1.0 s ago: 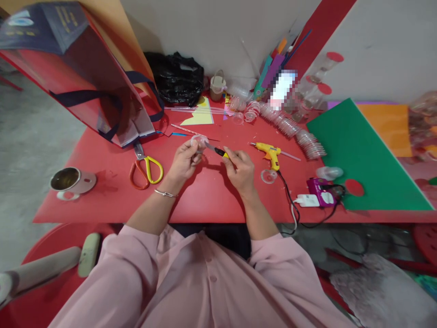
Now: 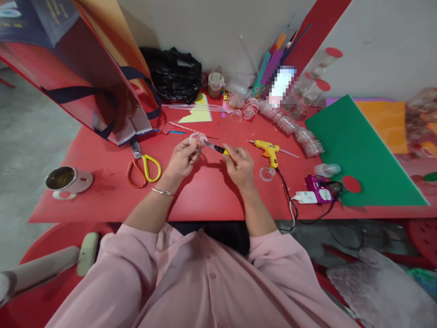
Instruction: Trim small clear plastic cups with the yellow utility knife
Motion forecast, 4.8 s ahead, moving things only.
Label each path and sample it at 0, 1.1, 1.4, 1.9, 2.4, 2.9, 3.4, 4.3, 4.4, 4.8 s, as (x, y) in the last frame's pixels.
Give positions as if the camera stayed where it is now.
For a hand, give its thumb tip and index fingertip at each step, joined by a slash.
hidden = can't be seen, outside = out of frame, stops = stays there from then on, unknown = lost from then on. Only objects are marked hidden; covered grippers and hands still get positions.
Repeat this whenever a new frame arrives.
yellow and black utility knife: (223, 150) (223, 151) (245, 141) (222, 152) (223, 150) (221, 151) (219, 152) (220, 152) stops
small clear plastic cup: (198, 140) (200, 143) (214, 152) (198, 140) (199, 144) (198, 141) (197, 139) (204, 154) (205, 156) (208, 160)
left hand: (198, 137)/(199, 146) (199, 139)/(197, 150) (211, 153)/(210, 159) (197, 137)/(199, 144) (196, 137)/(197, 146) (205, 148)/(201, 142) (198, 140)/(199, 142) (202, 149)/(201, 149) (201, 150)/(201, 150) (166, 175)/(162, 181)
right hand: (225, 155)/(223, 145) (225, 155)/(224, 145) (244, 146)/(246, 138) (224, 155)/(222, 147) stops

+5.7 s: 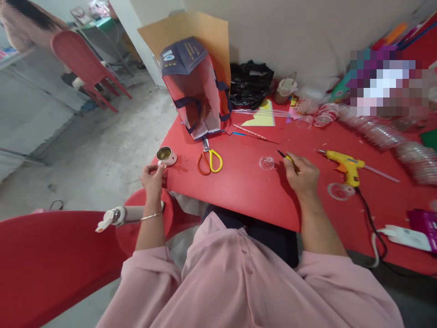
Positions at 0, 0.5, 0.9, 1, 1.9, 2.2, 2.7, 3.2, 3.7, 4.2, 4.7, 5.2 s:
yellow and black utility knife: (286, 157) (284, 157) (285, 157) (284, 157) (287, 158) (287, 158) (285, 157) (286, 158) (286, 157) (290, 156) (295, 154) (287, 156)
small clear plastic cup: (267, 163) (267, 163) (267, 163) (267, 163) (267, 163) (267, 163) (267, 163) (267, 163) (267, 163) (267, 163) (269, 162) (261, 144)
white mug with steel rim: (166, 157) (167, 156) (178, 157) (182, 157) hidden hidden hidden hidden (158, 164) stops
left hand: (164, 165)/(158, 168) (166, 163)/(166, 165) (176, 168)/(174, 169) (179, 169)/(178, 170) unknown
right hand: (286, 160)/(287, 153) (285, 161)/(285, 154) (285, 161)/(286, 154) (285, 161)/(285, 154) (286, 160)/(286, 153) (286, 161)/(285, 153) (286, 161)/(285, 153) (285, 161)/(285, 154) (286, 161)/(286, 153) (290, 159)/(290, 152) (296, 158)/(295, 150) (289, 160)/(288, 151)

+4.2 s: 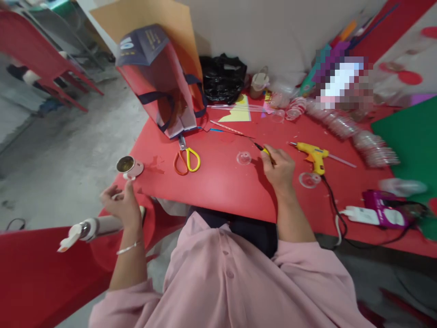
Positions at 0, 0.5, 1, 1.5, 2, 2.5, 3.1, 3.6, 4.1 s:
small clear plastic cup: (244, 159) (246, 157) (237, 139) stops
left hand: (134, 181)/(125, 184) (253, 160)/(248, 151) (235, 138)/(235, 134) stops

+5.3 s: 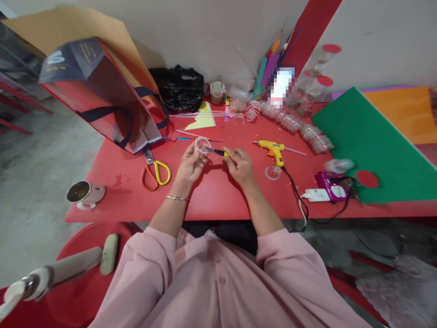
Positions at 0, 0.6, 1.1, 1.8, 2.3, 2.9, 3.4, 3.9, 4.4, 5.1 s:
yellow and black utility knife: (223, 153) (225, 153) (224, 153) (224, 154) (226, 153) (235, 148) (228, 152) (228, 154) stops
right hand: (225, 157)/(223, 148) (227, 156)/(224, 147) (225, 156)/(223, 148) (226, 156)/(224, 148) (228, 155)/(225, 147) (234, 152)/(234, 145) (230, 154)/(227, 148) (231, 154)/(226, 152) (231, 153)/(225, 158) (229, 154)/(225, 161)

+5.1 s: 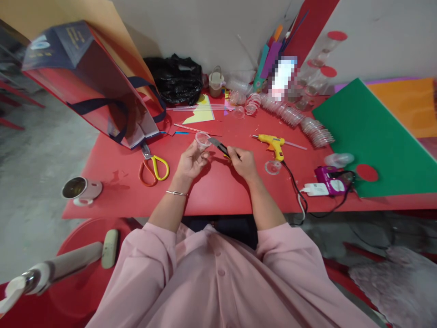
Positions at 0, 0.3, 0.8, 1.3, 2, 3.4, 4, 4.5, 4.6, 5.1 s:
left hand: (199, 140)/(203, 141) (197, 137)/(205, 142) (209, 145)/(203, 144) unknown
right hand: (229, 148)/(224, 156) (229, 148)/(226, 157) (230, 147)/(227, 144) (222, 154)/(224, 145) stops

